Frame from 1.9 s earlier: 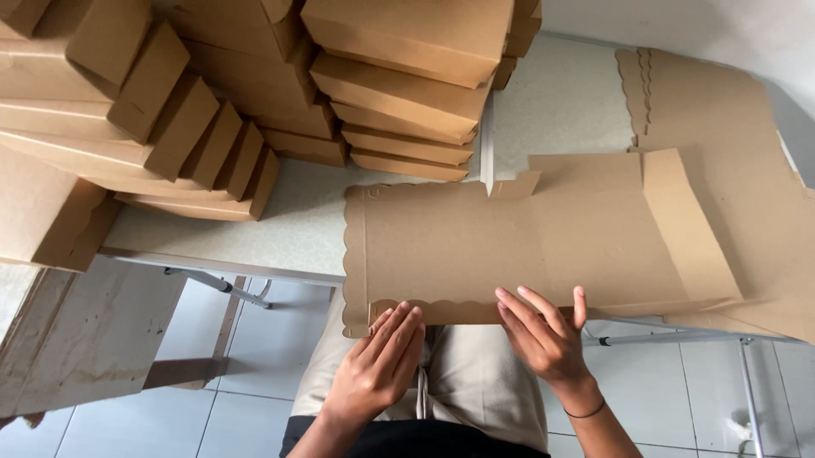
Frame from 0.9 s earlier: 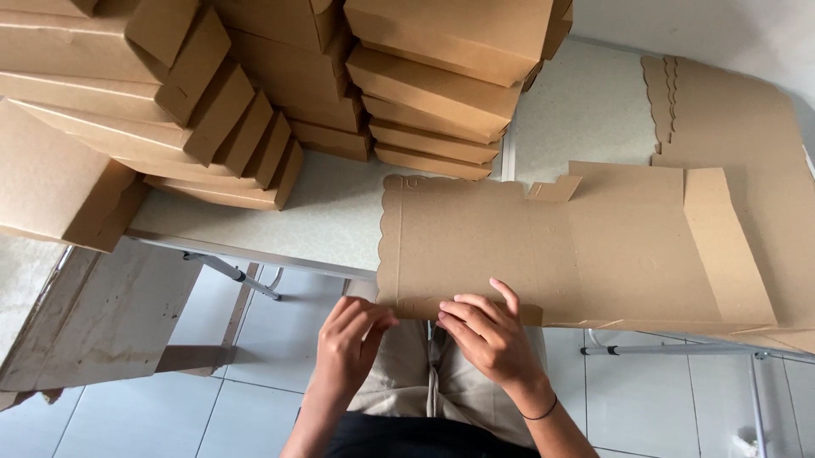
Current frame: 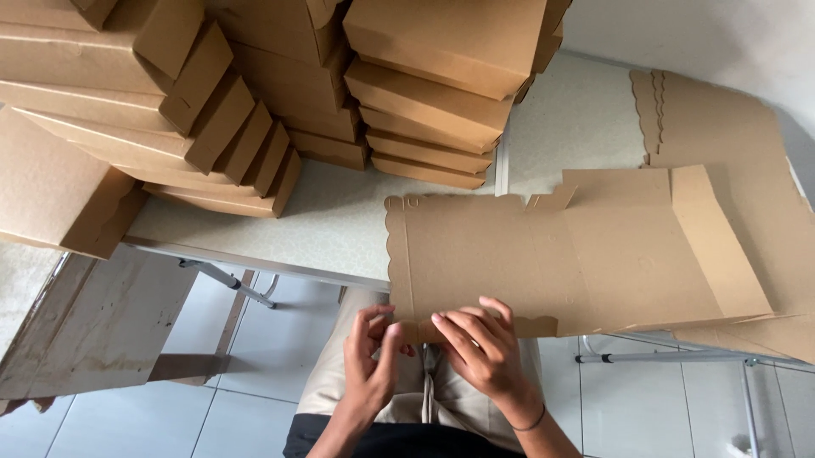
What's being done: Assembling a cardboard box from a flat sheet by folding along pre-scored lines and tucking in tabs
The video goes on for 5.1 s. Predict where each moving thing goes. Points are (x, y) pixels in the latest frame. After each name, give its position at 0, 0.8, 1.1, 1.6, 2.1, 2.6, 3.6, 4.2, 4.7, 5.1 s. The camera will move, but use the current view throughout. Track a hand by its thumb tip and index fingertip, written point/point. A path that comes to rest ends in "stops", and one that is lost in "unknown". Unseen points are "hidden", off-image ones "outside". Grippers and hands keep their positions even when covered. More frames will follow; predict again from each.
brown scalloped cardboard box blank: (570, 258) (594, 229) (621, 219) (628, 215) (626, 199) (628, 194) (653, 194) (665, 211) (662, 247) (675, 258)
left hand: (395, 329)/(393, 309) (486, 328)/(495, 322) (506, 307)/(519, 301) (499, 288)/(511, 284) (536, 287)/(534, 287) (530, 263)/(550, 256) (581, 267)/(594, 241) (542, 224)/(532, 188) (534, 213)/(537, 206) (552, 200)/(558, 201)
right hand: (442, 332)/(434, 316) (623, 367)/(635, 393) (635, 378)/(628, 351) (623, 359)/(649, 349) (621, 340)/(629, 329) (633, 317)/(638, 309) (586, 316)/(606, 281) (594, 316)/(589, 308) (578, 295)/(568, 279) (601, 217)/(598, 201)

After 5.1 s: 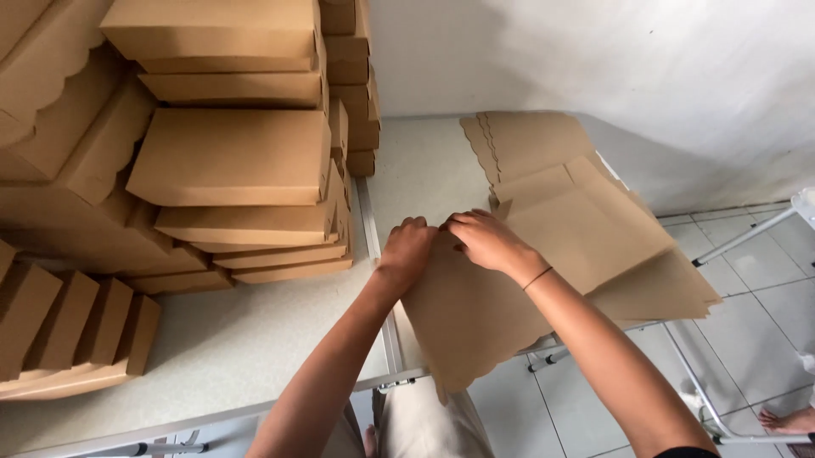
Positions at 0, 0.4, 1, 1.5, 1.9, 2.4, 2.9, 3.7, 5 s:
brown scalloped cardboard box blank: (535, 261) (539, 250) (534, 254) (536, 252) (539, 252) (547, 256) (550, 263) (547, 266) (517, 234)
left hand: (424, 242)/(431, 240) (428, 259)/(425, 245) (429, 270)/(428, 262) (447, 279)/(429, 255) (437, 279)/(431, 254) (422, 279)/(396, 237) (394, 271)/(393, 261) (388, 291)/(397, 281) (461, 331)/(437, 284)
right hand: (461, 249)/(454, 235) (459, 230)/(460, 224) (458, 268)/(451, 238) (452, 280)/(435, 250) (455, 270)/(470, 233) (463, 268)/(475, 232) (469, 275)/(482, 237) (468, 274)/(481, 240) (537, 111)/(535, 119)

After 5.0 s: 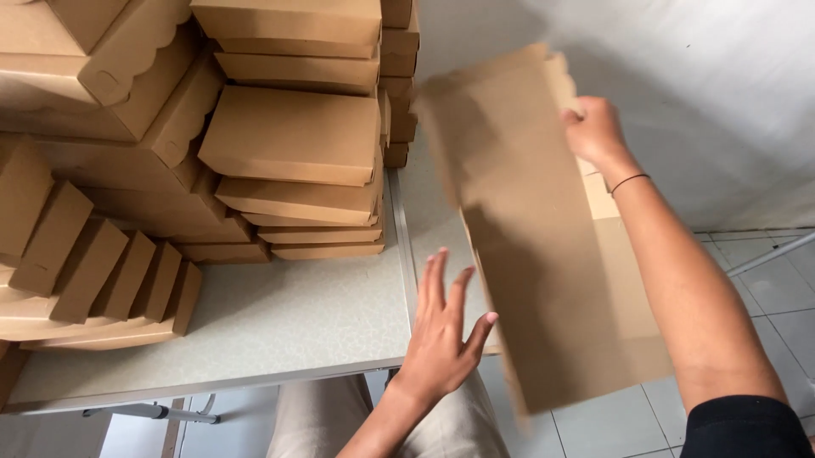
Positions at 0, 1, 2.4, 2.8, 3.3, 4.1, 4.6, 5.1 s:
brown scalloped cardboard box blank: (541, 235) (521, 265) (564, 246) (544, 254) (544, 252) (573, 236) (564, 241) (515, 218)
left hand: (493, 314)/(472, 271) (440, 241)/(485, 242) (486, 261)/(494, 213) (518, 295)/(525, 267) (528, 307)/(536, 274) (527, 297)/(528, 256) (535, 317)/(527, 260) (449, 236)/(456, 215)
right hand: (570, 118)/(567, 126) (629, 302)/(564, 257) (611, 292)/(617, 293) (590, 309)/(605, 270) (526, 340)/(543, 291) (644, 282)/(656, 269) (523, 302)/(522, 272) (580, 329)/(584, 313)

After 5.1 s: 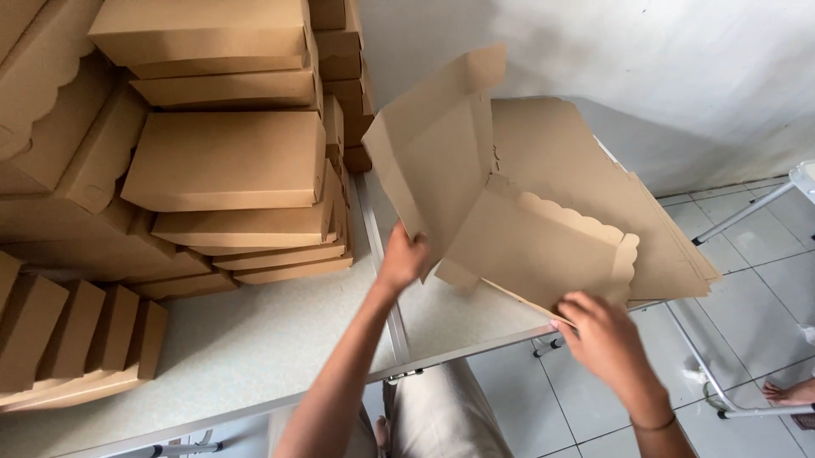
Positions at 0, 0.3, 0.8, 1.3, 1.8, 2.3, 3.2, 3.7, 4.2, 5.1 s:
brown scalloped cardboard box blank: (484, 216) (480, 218) (507, 218) (492, 251) (492, 251) (491, 228) (486, 226) (506, 233) (540, 267) (536, 288)
left hand: (419, 242)/(424, 218) (410, 197)/(387, 156) (441, 199)/(439, 153) (403, 280)/(444, 259) (418, 292)/(434, 276) (442, 265)/(418, 215) (481, 286)/(482, 253) (472, 300)/(463, 229) (422, 317)/(411, 254) (371, 404)/(392, 387)
right hand: (559, 324)/(562, 307) (519, 341)/(511, 341) (446, 337)/(442, 329) (581, 299)/(534, 270) (563, 292)/(537, 285) (539, 275)/(554, 265) (508, 298)/(502, 287) (553, 287)/(572, 262) (474, 335)/(469, 334) (411, 389)/(405, 391)

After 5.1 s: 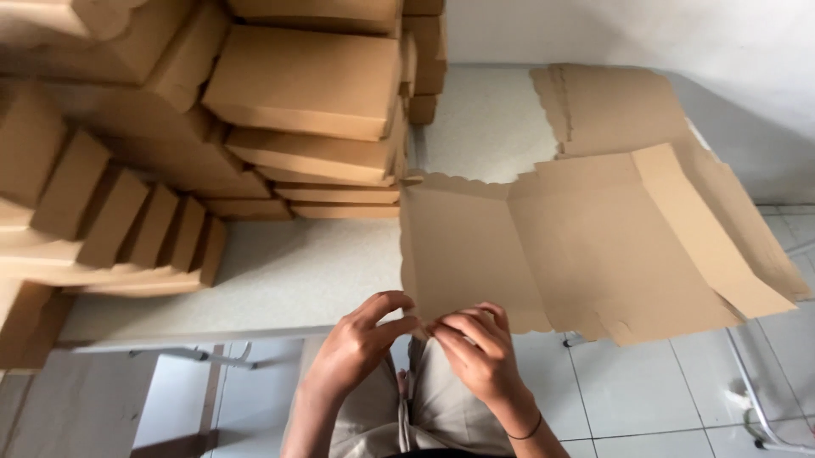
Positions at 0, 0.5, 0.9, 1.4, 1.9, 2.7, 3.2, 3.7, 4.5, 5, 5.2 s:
brown scalloped cardboard box blank: (579, 248) (588, 259) (576, 253) (578, 243) (575, 242) (572, 239) (573, 235) (568, 230) (563, 232) (560, 237) (554, 233)
left hand: (394, 335)/(417, 322) (418, 330)/(423, 326) (418, 320)/(427, 312) (422, 305)/(437, 320) (423, 296)/(431, 315) (438, 332)/(450, 328) (450, 342)/(455, 344) (455, 342)/(457, 349) (440, 332)/(445, 341) (442, 346)/(429, 348) (443, 348)/(439, 354)
right hand: (435, 328)/(429, 328) (446, 334)/(440, 330) (435, 327)/(431, 328) (442, 307)/(435, 320) (446, 301)/(436, 311) (462, 351)/(468, 342) (466, 353)/(464, 355) (468, 350)/(467, 355) (457, 354)/(454, 355) (463, 353)/(473, 354) (456, 342)/(457, 342)

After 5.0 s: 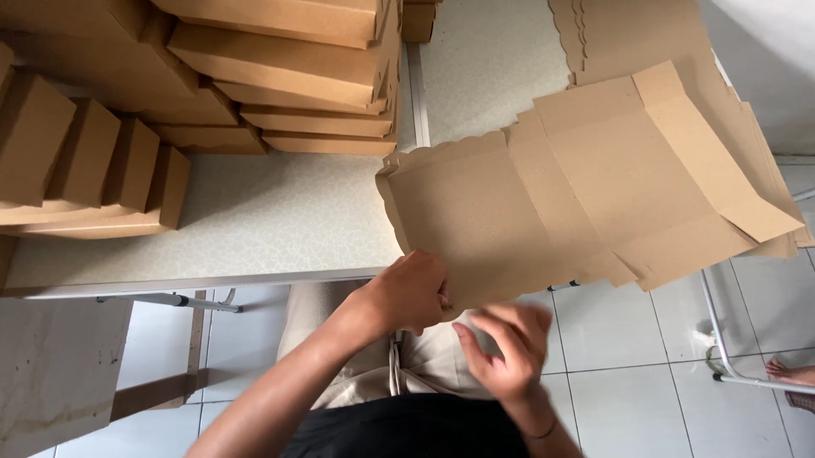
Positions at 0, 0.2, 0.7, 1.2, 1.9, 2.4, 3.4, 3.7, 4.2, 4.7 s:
brown scalloped cardboard box blank: (573, 193) (565, 189) (562, 192) (559, 189) (558, 187) (576, 205) (560, 164) (573, 154) (572, 154) (594, 178)
left hand: (434, 311)/(420, 314) (434, 312)/(431, 318) (425, 301)/(422, 311) (421, 281)/(419, 298) (420, 275)/(421, 285) (393, 225)/(416, 200) (513, 276)/(530, 273) (541, 276)/(556, 273) (549, 270)/(562, 265) (488, 136)/(449, 130)
right hand: (456, 319)/(467, 320) (449, 307)/(451, 307) (435, 304)/(442, 305) (426, 301)/(436, 303) (426, 291)/(435, 294) (568, 355)/(571, 357) (671, 304)/(690, 294) (573, 292)/(577, 288) (566, 284)/(568, 270) (632, 339)/(644, 332)

